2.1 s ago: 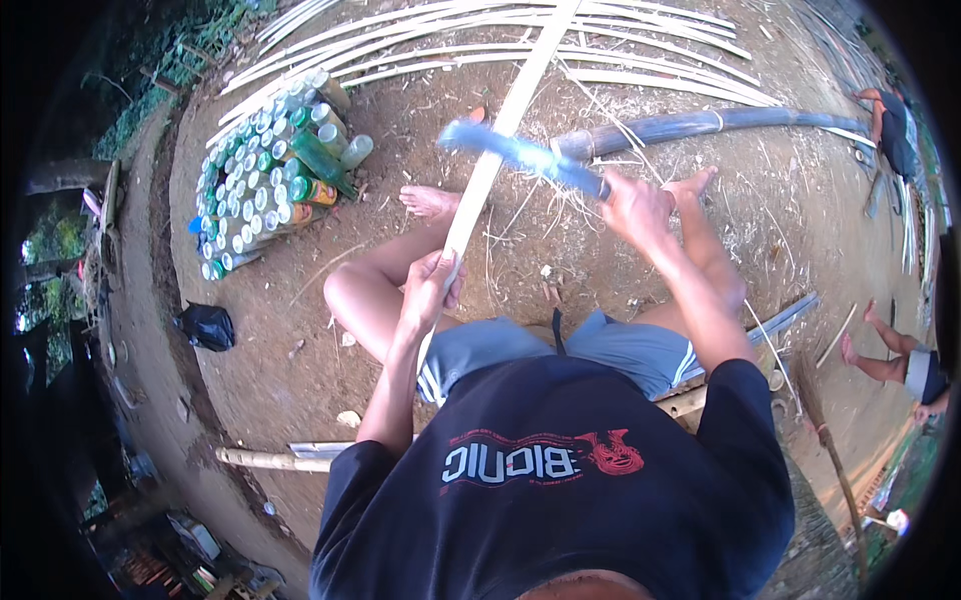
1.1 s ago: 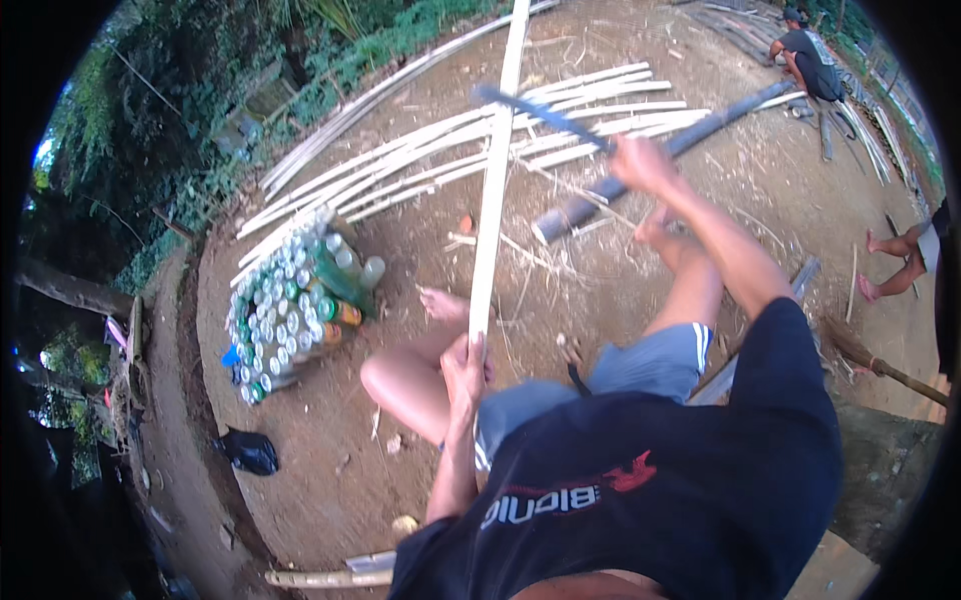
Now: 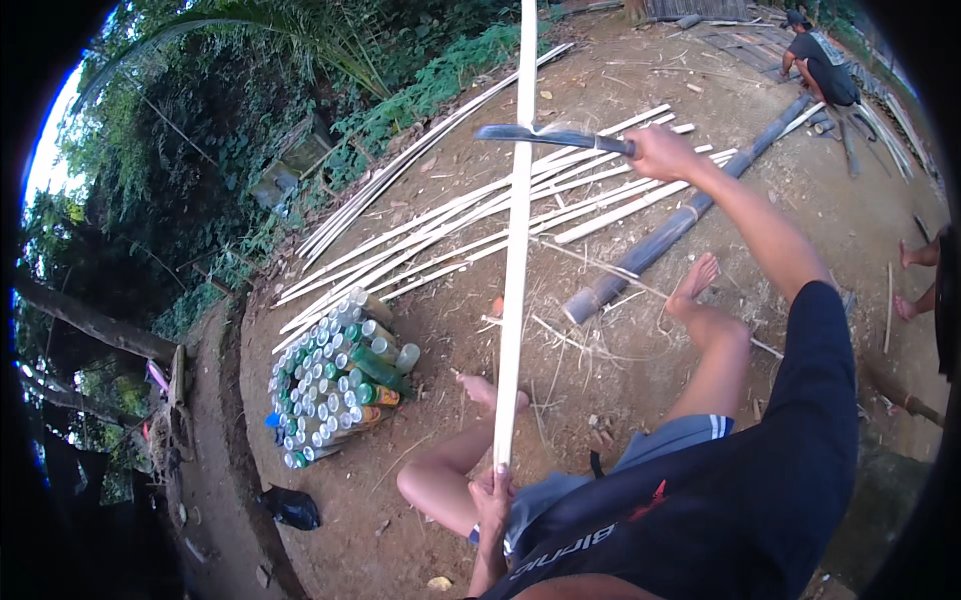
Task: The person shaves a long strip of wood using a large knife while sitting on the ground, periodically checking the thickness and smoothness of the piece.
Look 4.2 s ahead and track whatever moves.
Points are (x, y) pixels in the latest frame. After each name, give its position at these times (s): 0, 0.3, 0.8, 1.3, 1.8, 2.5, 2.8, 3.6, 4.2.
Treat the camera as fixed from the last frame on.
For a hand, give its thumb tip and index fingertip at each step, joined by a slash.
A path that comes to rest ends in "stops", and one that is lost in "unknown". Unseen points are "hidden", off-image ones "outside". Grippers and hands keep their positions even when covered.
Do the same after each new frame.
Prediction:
long bamboo strip: (517, 255) (520, 275) (521, 278) (518, 226) (535, 215) (540, 229) (555, 231) (556, 222) (533, 294)
large knife with orange handle: (568, 138) (569, 159) (580, 161) (556, 123) (587, 79) (582, 183) (589, 168) (596, 67) (601, 152)
left hand: (499, 463)/(510, 480) (472, 468)/(502, 484) (515, 375)/(527, 393) (509, 388)/(521, 406) (514, 390)/(528, 407) (543, 288)/(549, 301) (556, 310)/(559, 321) (547, 340)/(549, 360) (530, 340)/(541, 342)
right hand: (638, 158)/(634, 152) (640, 175)/(634, 168) (641, 189)/(640, 183) (623, 130)/(621, 127) (636, 107)/(641, 109) (652, 187)/(654, 180) (659, 158)/(664, 159) (657, 93)/(660, 94) (589, 213)/(583, 217)

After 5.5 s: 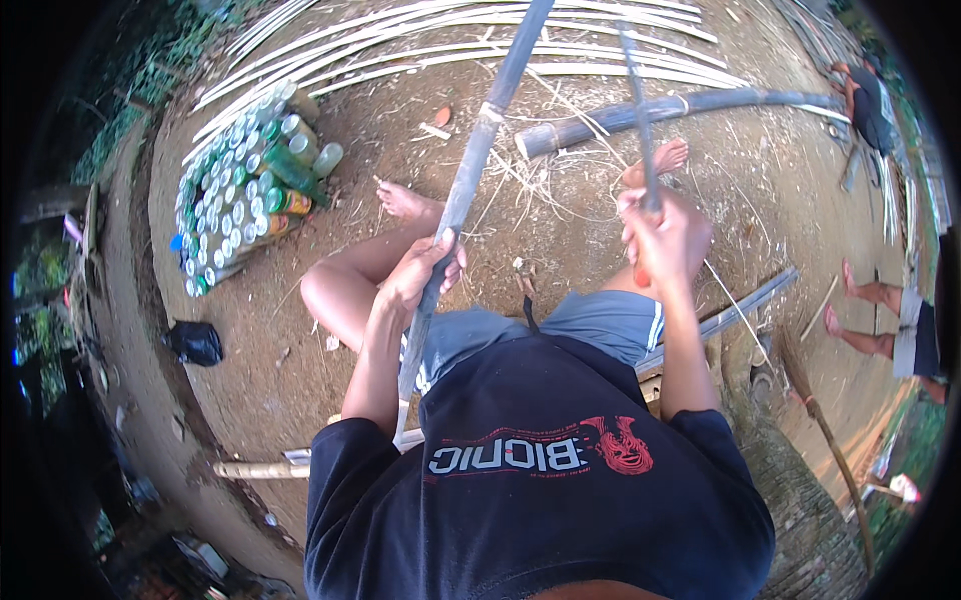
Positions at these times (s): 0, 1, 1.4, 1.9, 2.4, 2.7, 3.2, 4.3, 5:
long bamboo strip: (466, 187) (514, 166) (502, 202) (492, 214) (476, 243) (480, 230) (485, 231) (486, 222) (481, 221)
large knife with orange handle: (643, 135) (533, 195) (527, 229) (530, 230) (539, 197) (531, 198) (562, 166) (544, 188) (535, 186)
left hand: (449, 232)/(459, 265) (454, 280)/(453, 288) (461, 276)/(453, 282) (433, 317)/(421, 323) (406, 345)/(390, 321) (473, 260)/(476, 269) (452, 318)/(446, 336) (429, 332)/(414, 343) (482, 240)/(475, 249)
right hand: (622, 203)/(623, 204) (548, 246)/(566, 252) (578, 258)/(580, 252) (589, 246)/(588, 245) (586, 228)/(584, 227) (578, 230)/(575, 229) (606, 200)/(603, 197) (579, 232)/(582, 233) (562, 236)/(566, 234)

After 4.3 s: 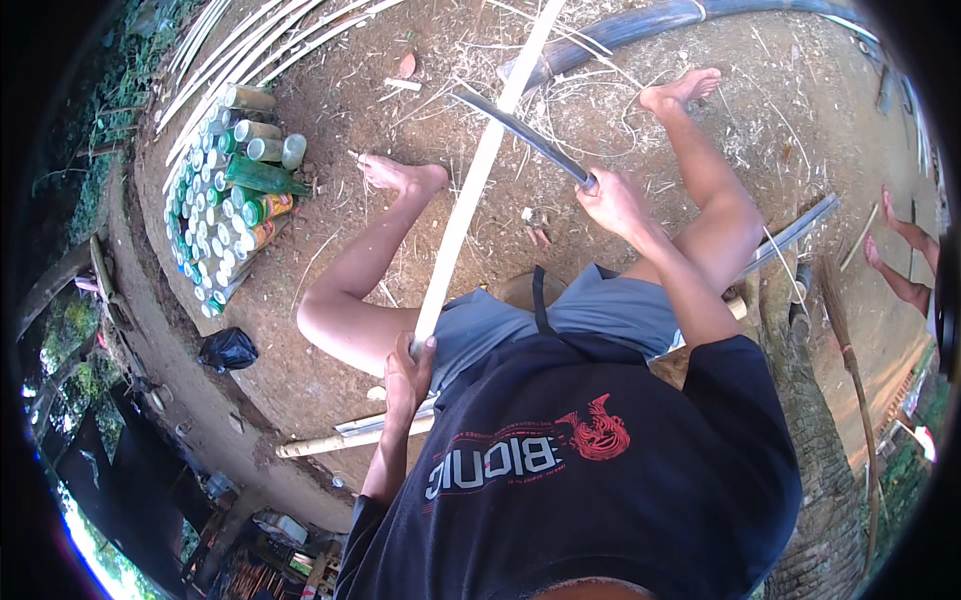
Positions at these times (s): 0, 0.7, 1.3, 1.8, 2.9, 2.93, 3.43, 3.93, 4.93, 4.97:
long bamboo strip: (470, 195) (462, 201) (462, 295) (427, 198) (461, 191) (462, 194) (453, 193) (445, 253) (455, 251) (456, 255)
large knife with orange handle: (533, 139) (521, 140) (541, 146) (538, 143) (509, 208) (515, 189) (490, 228) (478, 253) (508, 180) (507, 190)
left hand: (429, 337)/(418, 346) (466, 226)/(463, 231) (424, 455)/(422, 459) (390, 433)/(399, 449) (446, 234)/(460, 252) (446, 232)/(460, 251) (441, 226)/(453, 241) (441, 292)/(451, 307) (457, 283)/(465, 298) (456, 283)/(464, 297)
right hand: (584, 189)/(588, 188) (564, 196)/(569, 192) (561, 195)/(573, 195) (565, 216)/(592, 225) (576, 220)/(576, 209) (575, 216)/(574, 206) (555, 249)/(555, 236) (547, 265)/(545, 247) (570, 226)/(572, 217) (567, 229)/(569, 219)

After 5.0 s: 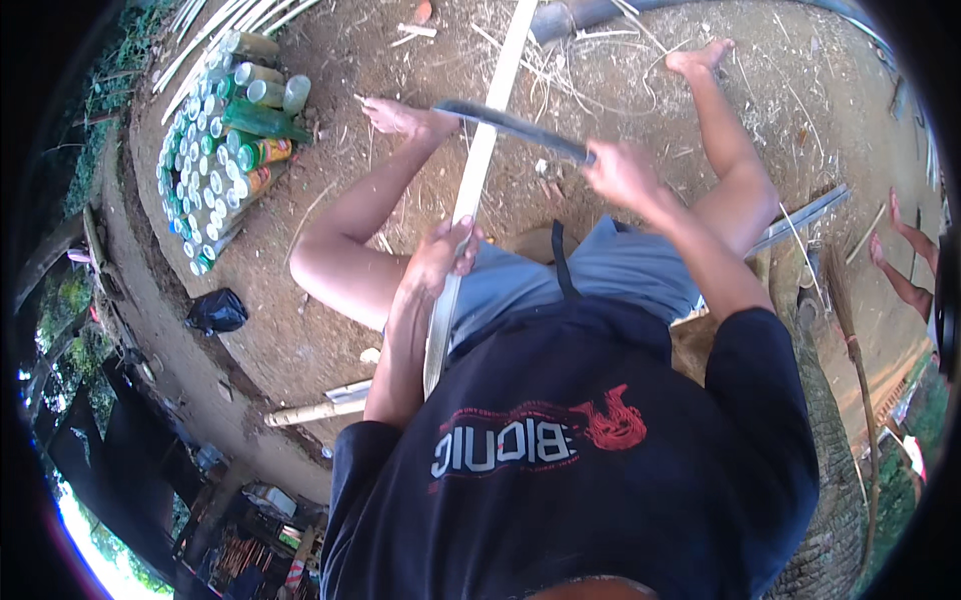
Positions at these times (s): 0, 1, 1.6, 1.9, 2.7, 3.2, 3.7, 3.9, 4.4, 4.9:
long bamboo strip: (470, 192) (468, 183) (448, 181) (437, 172) (455, 127) (444, 148) (441, 168) (438, 163) (447, 181) (450, 172)
large knife with orange handle: (526, 130) (535, 144) (530, 100) (536, 61) (509, 130) (518, 82) (595, 13) (521, 116) (514, 144) (545, 76)
left hand: (468, 222)/(476, 239) (452, 261)/(459, 280) (415, 313)/(424, 333) (385, 307)/(391, 321) (433, 207)/(440, 234) (409, 265)/(418, 293) (394, 324)/(401, 352) (389, 323)/(398, 348) (394, 335)/(404, 362) (390, 348)/(400, 376)
right hand: (589, 175)/(590, 166) (614, 136)/(613, 131) (606, 102)/(606, 101) (591, 96)/(594, 97) (588, 113)/(588, 109) (589, 117)/(586, 113) (619, 78)/(618, 74) (596, 132)/(582, 116) (591, 125)/(591, 120) (600, 117)/(602, 113)

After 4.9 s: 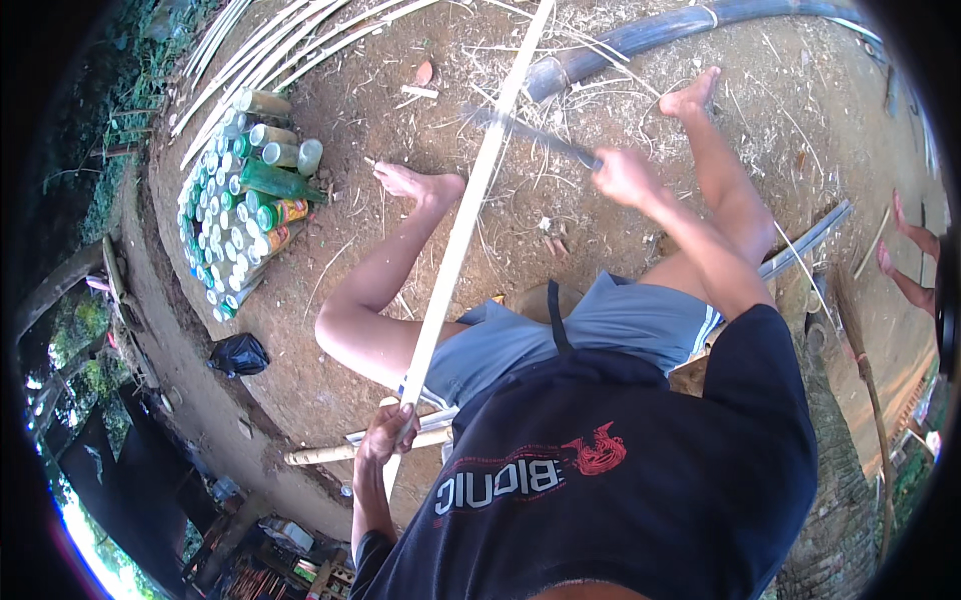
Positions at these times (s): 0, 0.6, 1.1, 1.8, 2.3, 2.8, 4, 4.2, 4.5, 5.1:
long bamboo strip: (458, 240) (444, 259) (468, 185) (453, 227) (452, 250) (457, 253) (449, 258) (452, 261) (448, 269) (464, 213)
large knife with orange handle: (544, 138) (555, 96) (547, 100) (506, 179) (580, 95) (522, 204) (509, 177) (542, 130) (596, 96) (527, 145)
left hand: (406, 403)/(415, 427) (387, 416)/(398, 434) (456, 213)/(458, 226) (421, 334)/(428, 365) (400, 405)/(405, 436) (395, 427)/(402, 456) (379, 449)/(384, 475) (379, 454)/(383, 481) (365, 474)/(368, 498) (366, 291)/(361, 282)
right hand: (598, 176)/(600, 171) (601, 131)/(604, 133) (579, 147)/(583, 145) (576, 193)/(573, 189) (614, 153)/(611, 151) (595, 189)/(589, 186) (576, 197)/(575, 193) (584, 172)/(583, 172) (606, 153)/(607, 151) (575, 184)/(579, 186)

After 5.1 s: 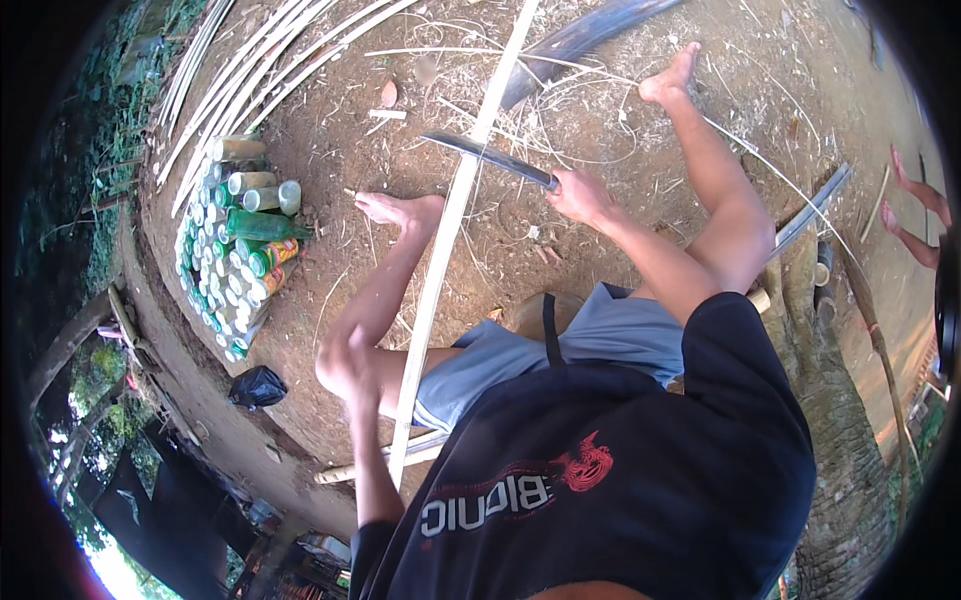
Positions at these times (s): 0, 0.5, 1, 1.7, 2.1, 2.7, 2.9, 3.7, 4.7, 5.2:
long bamboo strip: (444, 243) (429, 241) (385, 237) (375, 162) (374, 143) (404, 170) (394, 217) (384, 262) (406, 149) (404, 245)
large knife with orange handle: (500, 159) (497, 154) (420, 108) (421, 27) (432, 25) hidden (446, 119) (448, 211) hidden hidden
left hand: (360, 337)/(355, 326) (417, 313)/(428, 319) (390, 333)/(405, 347) (389, 333)/(405, 346) (391, 344)/(407, 355) (394, 337)/(401, 348) (391, 335)/(401, 345) (385, 312)/(391, 326) (393, 336)/(402, 340) (395, 344)/(407, 356)
right hand: (555, 193)/(559, 194) (563, 189)/(565, 183) (534, 131)/(535, 108) (571, 46)/(567, 43) outside outside (580, 136)/(584, 123) (556, 159)/(547, 144) outside outside

